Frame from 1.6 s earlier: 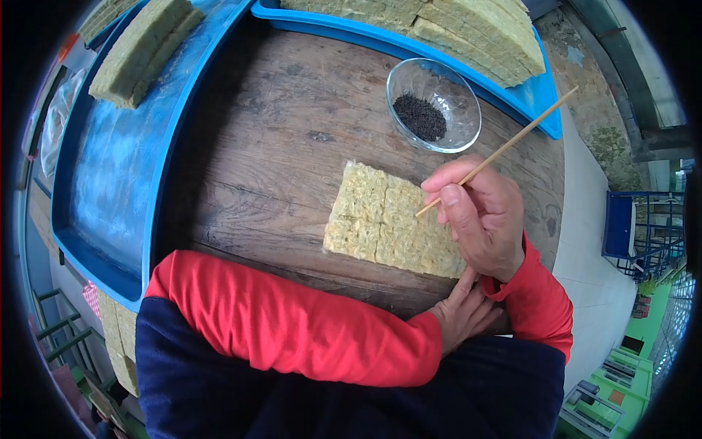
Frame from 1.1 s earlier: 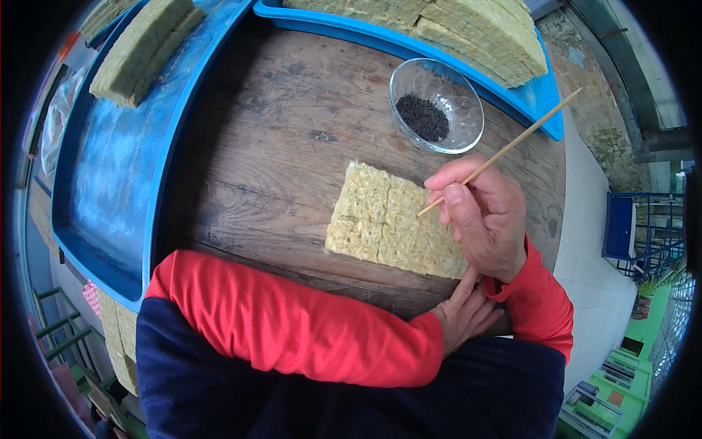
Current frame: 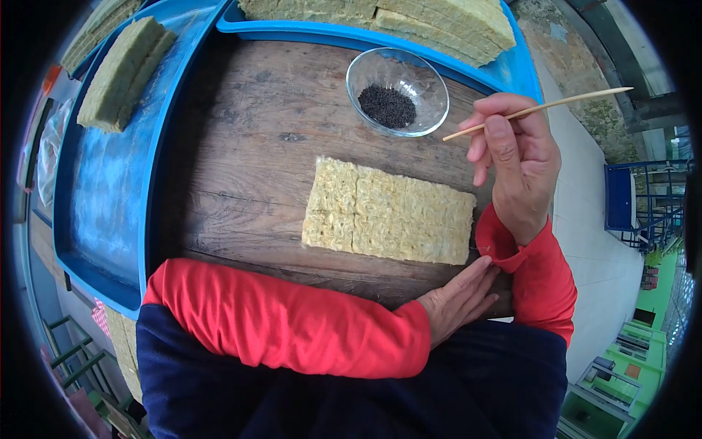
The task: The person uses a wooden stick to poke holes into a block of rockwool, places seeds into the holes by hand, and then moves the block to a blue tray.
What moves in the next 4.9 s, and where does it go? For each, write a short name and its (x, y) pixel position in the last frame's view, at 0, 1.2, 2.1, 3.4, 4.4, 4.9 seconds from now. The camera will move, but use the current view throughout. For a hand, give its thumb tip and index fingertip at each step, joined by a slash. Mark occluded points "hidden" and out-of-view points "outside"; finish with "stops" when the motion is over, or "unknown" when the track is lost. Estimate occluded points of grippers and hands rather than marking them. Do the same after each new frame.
thin wooden stick: (537, 109) (556, 198) (536, 223) (503, 156) (489, 182) (484, 191)
yellow rockwool slab: (387, 214) (387, 214) (387, 214) (387, 214) (394, 228) (388, 246)
left hand: (454, 318)/(494, 292) (418, 349)/(432, 331) (419, 350)/(432, 330) (420, 349)/(433, 331) (304, 266)/(288, 222) (269, 246)/(276, 213)
right hand: (495, 118)/(476, 102) (507, 201)/(503, 195) (471, 221)/(470, 215) (496, 203)/(499, 167) (451, 271)/(455, 201) (485, 197)/(506, 192)

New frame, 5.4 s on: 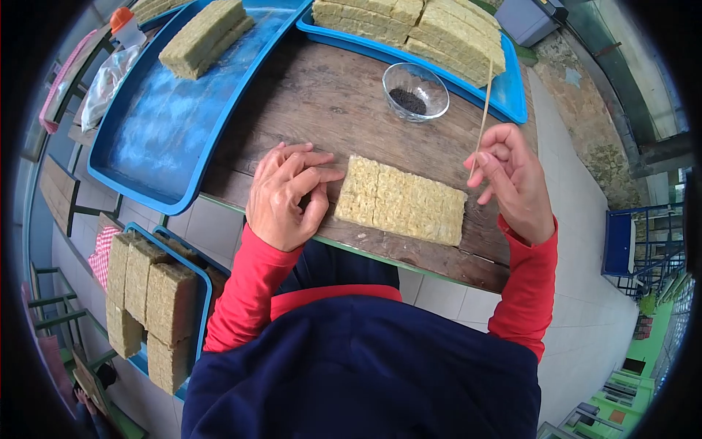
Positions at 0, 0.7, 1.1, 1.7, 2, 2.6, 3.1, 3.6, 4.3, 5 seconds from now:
thin wooden stick: (484, 119) (439, 147) (439, 150) (433, 153) (429, 149) (423, 153) (419, 159) (417, 159) (432, 143) (421, 159)
left hand: (316, 186)/(332, 174) (324, 193)/(343, 174) (323, 193)/(340, 174) (320, 196)/(341, 172) (321, 197)/(342, 173) (319, 198)/(334, 187) stops
right hand: (476, 154)/(472, 157) (391, 170)/(389, 164) (389, 167)/(384, 160) (386, 169)/(383, 164) (386, 167)/(382, 161) (378, 175)/(374, 168) (372, 179)/(369, 173) (372, 181)/(367, 176) (386, 165)/(383, 157) (373, 181)/(371, 174)

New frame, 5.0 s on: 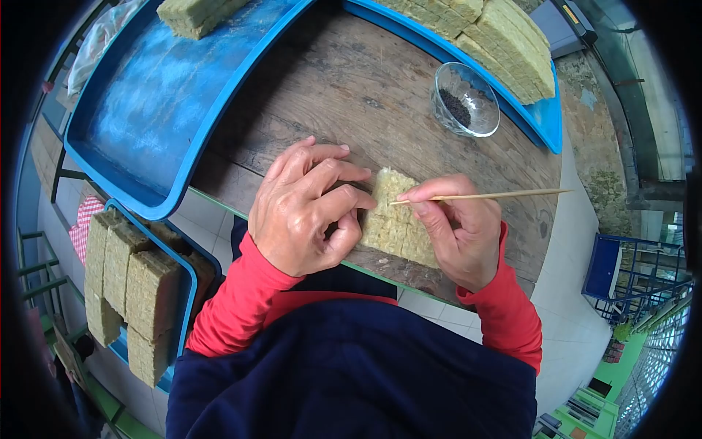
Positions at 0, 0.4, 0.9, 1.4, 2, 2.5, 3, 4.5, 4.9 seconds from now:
thin wooden stick: (479, 196) (536, 176) (523, 215) (526, 222) stops
yellow rockwool slab: (418, 226) (418, 226) (418, 226) (427, 220) (439, 227) (440, 228) (441, 231) (442, 236) (446, 237)
left hand: (339, 211)/(361, 203) (343, 208)/(363, 193) (354, 224)/(378, 181) (363, 224)/(372, 192) (374, 232)/(384, 199) (375, 234)/(383, 200) stops
right hand: (411, 204)/(412, 197) (459, 187)/(463, 172) (516, 238)/(527, 216) (480, 262)/(492, 252) (487, 268)/(501, 259) (486, 268)/(498, 257) (494, 270)/(500, 259) (495, 267)/(497, 258) unknown

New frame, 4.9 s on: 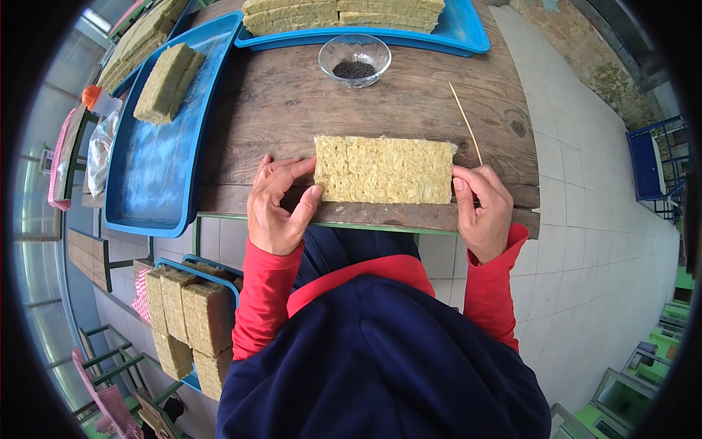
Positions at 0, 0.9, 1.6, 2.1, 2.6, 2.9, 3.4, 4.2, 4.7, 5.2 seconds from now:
yellow rockwool slab: (384, 170) (384, 169) (374, 170) outside outside outside stops
yellow rockwool slab: (161, 80) (161, 80) (161, 80) (161, 80) (161, 80) (161, 80) (158, 87) (160, 92) (265, 103) (363, 148)
left hand: (320, 189)/(314, 162) (320, 189)/(314, 161) (274, 172)/(270, 148) (276, 164)/(270, 147) stops

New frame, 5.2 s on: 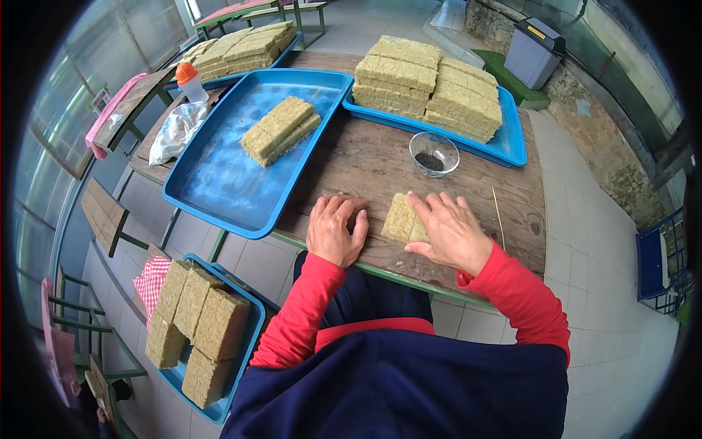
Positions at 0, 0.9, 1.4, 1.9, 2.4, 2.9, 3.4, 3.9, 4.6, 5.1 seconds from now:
left hand: (362, 213)/(361, 203) (366, 231)/(379, 218) (365, 232)/(379, 215) (368, 234)/(382, 222) (367, 235)/(382, 222) (366, 239)/(382, 222) (367, 239)/(379, 220) stops
right hand: (410, 249)/(414, 193) (437, 152)/(434, 150) (438, 195)/(439, 191) (407, 232)/(409, 225) (409, 226)/(410, 221) (416, 224)/(414, 220) (428, 236)/(426, 232) (427, 234)/(423, 230) (429, 235)/(427, 232) (456, 172)/(455, 170)

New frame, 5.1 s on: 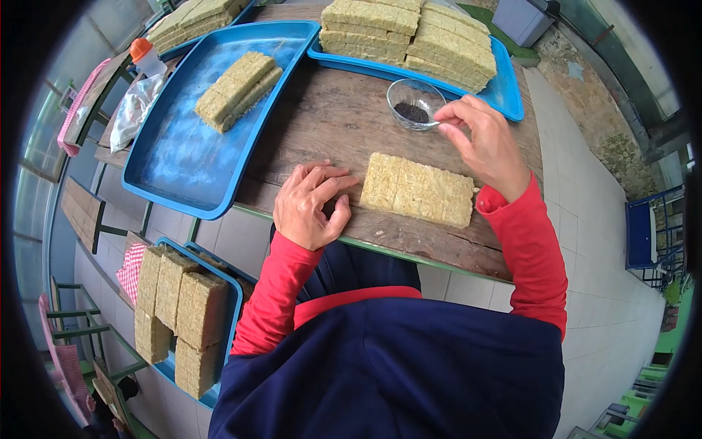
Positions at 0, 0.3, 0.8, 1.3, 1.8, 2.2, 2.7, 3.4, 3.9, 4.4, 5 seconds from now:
left hand: (340, 201)/(351, 179) (347, 211)/(366, 190) (375, 227)/(397, 215) (381, 225)/(399, 199) (383, 221)/(397, 193) (384, 222)/(395, 195) (384, 221)/(395, 194) (385, 223)/(398, 198) (409, 234)/(420, 216) (409, 230)/(420, 203) (406, 236)/(423, 216)
right hand: (444, 124)/(444, 123) (419, 107)/(419, 104) (425, 114)/(426, 112) (425, 196)/(425, 191) (425, 195)/(424, 189) (426, 195)/(425, 189) (442, 205)/(441, 202) (443, 202)/(441, 198) (447, 199)/(445, 196) (446, 198)/(444, 195) (467, 202)/(463, 202)

